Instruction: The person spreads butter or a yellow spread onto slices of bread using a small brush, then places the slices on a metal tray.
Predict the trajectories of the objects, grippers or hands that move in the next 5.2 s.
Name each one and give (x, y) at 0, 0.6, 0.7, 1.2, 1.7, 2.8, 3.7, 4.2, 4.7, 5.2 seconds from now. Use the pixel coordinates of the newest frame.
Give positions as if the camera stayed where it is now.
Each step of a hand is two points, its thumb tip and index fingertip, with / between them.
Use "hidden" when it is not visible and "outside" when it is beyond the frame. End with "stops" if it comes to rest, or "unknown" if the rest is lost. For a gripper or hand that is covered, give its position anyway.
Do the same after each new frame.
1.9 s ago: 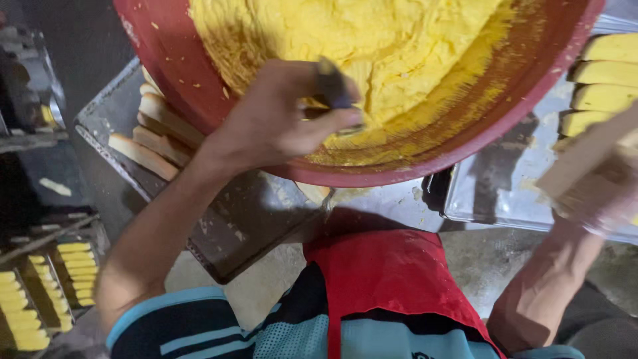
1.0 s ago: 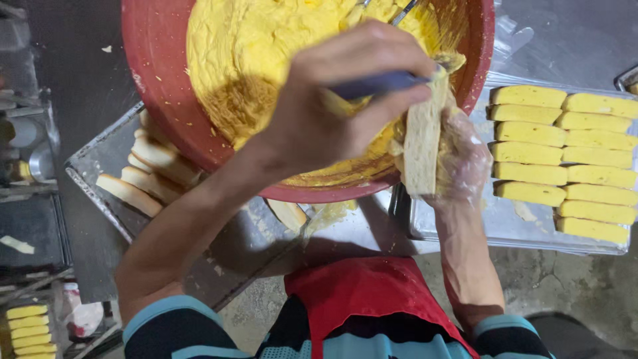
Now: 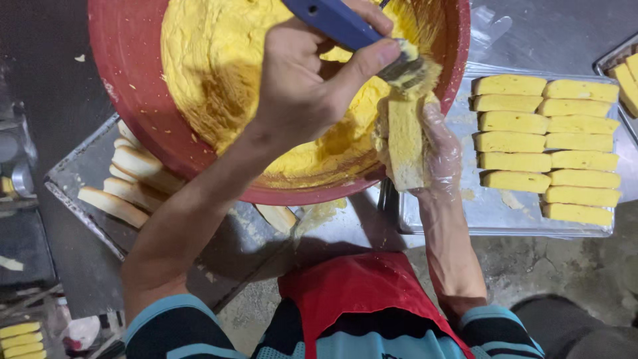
blue-handled brush: (357, 35) (403, 169) (391, 227) (329, 125) (349, 205) (303, 116) (412, 225) (335, 93) (291, 127) (353, 80)
long bread slice: (408, 135) (422, 97) (419, 105) (428, 95) (430, 95) (518, 153) (457, 123) (474, 143) (518, 150) (446, 142)
left hand: (382, 38)/(384, 27) (416, 149)/(420, 135) (408, 200)/(418, 186) (365, 146)/(362, 132) (383, 198)/(382, 179) (319, 131)/(318, 132) (437, 206)/(446, 189) (325, 78)/(326, 76) (303, 147)/(295, 142) (389, 100)/(384, 91)
right hand: (431, 107)/(406, 92) (439, 88)/(417, 66) (451, 75)/(433, 45) (461, 75)/(437, 46) (471, 85)/(439, 57) (569, 124)/(521, 109) (499, 101)/(466, 73) (515, 121)/(467, 111) (583, 150)/(551, 125) (488, 115)/(446, 102)

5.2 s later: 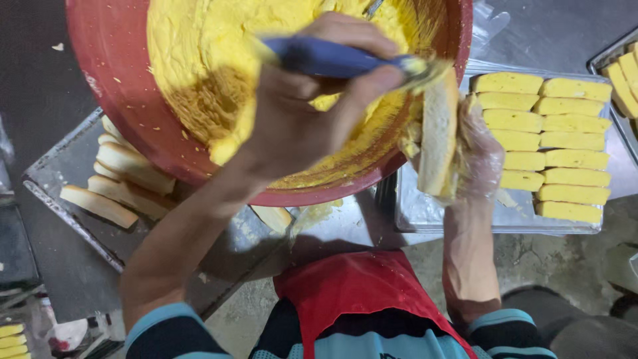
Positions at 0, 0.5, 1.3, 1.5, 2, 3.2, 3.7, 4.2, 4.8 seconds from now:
blue-handled brush: (344, 62) (399, 86) (396, 125) (397, 231) (372, 212) (413, 141) (450, 101) (431, 48) (419, 264)
long bread slice: (438, 130) (424, 124) (425, 129) (434, 117) (433, 113) (443, 153) (444, 146) (451, 148) (460, 136)
left hand: (381, 84)/(376, 74) (422, 94)/(434, 91) (420, 123)/(424, 107) (420, 207)/(428, 198) (405, 206)/(408, 189) (432, 146)/(433, 124) (458, 114)/(477, 111) (435, 18)/(426, 24) (441, 221)/(454, 212)
right hand: (481, 102)/(439, 88) (459, 102)/(427, 89) (465, 94)/(431, 78) (476, 83)/(438, 68) (477, 75)/(432, 59) (522, 112)/(444, 98) (528, 113)/(440, 95) (481, 137)/(445, 100) (487, 112)/(459, 88)

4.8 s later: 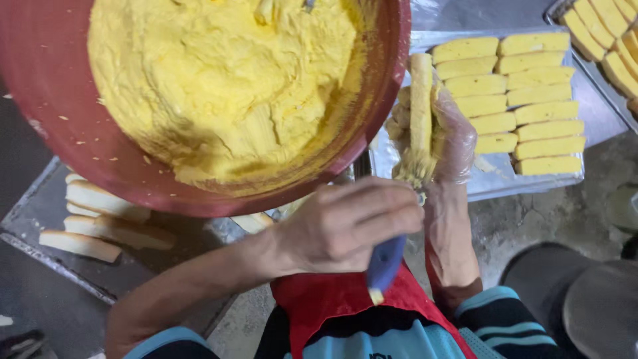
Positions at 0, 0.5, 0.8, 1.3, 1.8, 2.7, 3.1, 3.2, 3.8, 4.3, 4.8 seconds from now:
blue-handled brush: (390, 249) (379, 208) (322, 167) (304, 171) (300, 173) (253, 179) (120, 164) (138, 147) (218, 105) (280, 81) (373, 143)
long bread slice: (421, 115) (460, 135) (502, 179) (496, 167) (487, 163) (488, 157) stops
long bread slice: hidden hidden (431, 121) (431, 121) (431, 121) (431, 121) (399, 82) (419, 99) (450, 114) (348, 119) (394, 87)
left hand: (407, 203)/(418, 193) (408, 206)/(418, 187) (357, 172)/(359, 153) (332, 172)/(334, 153) (324, 177)/(324, 158) (292, 179)/(284, 164) (179, 150)/(171, 140) (195, 148)/(186, 135) (237, 119)/(233, 118) (325, 103)/(317, 79) (386, 138)/(395, 126)
right hand: (444, 87)/(415, 66) (490, 119)/(465, 94) (545, 181)/(528, 161) (486, 187)/(496, 166) (493, 175)/(505, 170) (361, 107)/(387, 88) (385, 104)/(390, 86) (427, 108)/(423, 93) (496, 100)/(472, 83) (396, 94)/(366, 76) (412, 83)/(385, 63)

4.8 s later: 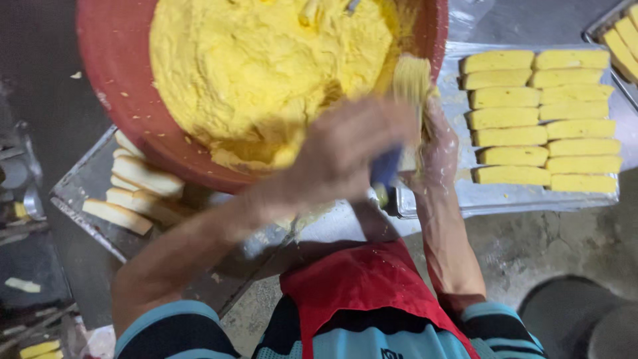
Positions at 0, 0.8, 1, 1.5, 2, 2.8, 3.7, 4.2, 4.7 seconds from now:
blue-handled brush: (391, 155) (259, 95) (247, 115) (295, 118) (357, 127) (262, 104) (267, 83) (377, 60) (362, 66)
long bread slice: (412, 105) (419, 133) (426, 132) (401, 110) (389, 120) (398, 147) (365, 139) (406, 126) (391, 135)
left hand: (404, 150)/(412, 139) (262, 120)/(246, 110) (248, 141)/(237, 130) (336, 146)/(334, 127) (388, 143)/(392, 124) (255, 94)/(251, 77) (302, 102)/(299, 89) (403, 105)/(404, 92) (395, 99)/(396, 87)
right hand: (432, 101)/(408, 81) (471, 123)/(435, 107) (478, 126)/(442, 113) (453, 85)/(416, 74) (428, 95)/(395, 86) (458, 130)/(430, 115) (429, 106)/(397, 89) (441, 100)/(408, 87) (437, 98)/(402, 101)

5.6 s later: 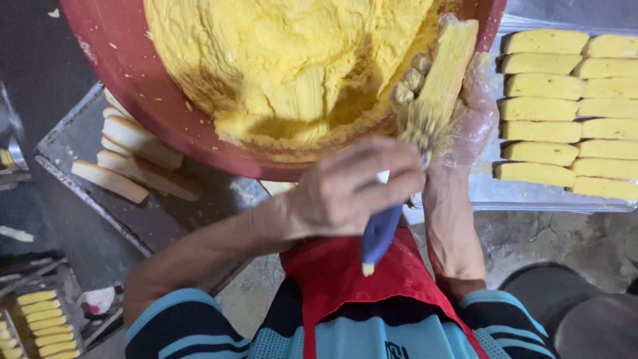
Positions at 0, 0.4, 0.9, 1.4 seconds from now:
blue-handled brush: (391, 209) (248, 65) (270, 69) (396, 100)
long bread slice: (444, 80) (457, 109) (445, 103) (427, 87)
left hand: (399, 194)/(410, 181) (273, 86)/(264, 72) (283, 65)/(283, 56) (426, 123)/(423, 108)
right hand: (482, 63)/(450, 38) (525, 75)/(452, 72) (516, 79)/(451, 70) (506, 70)/(433, 60)

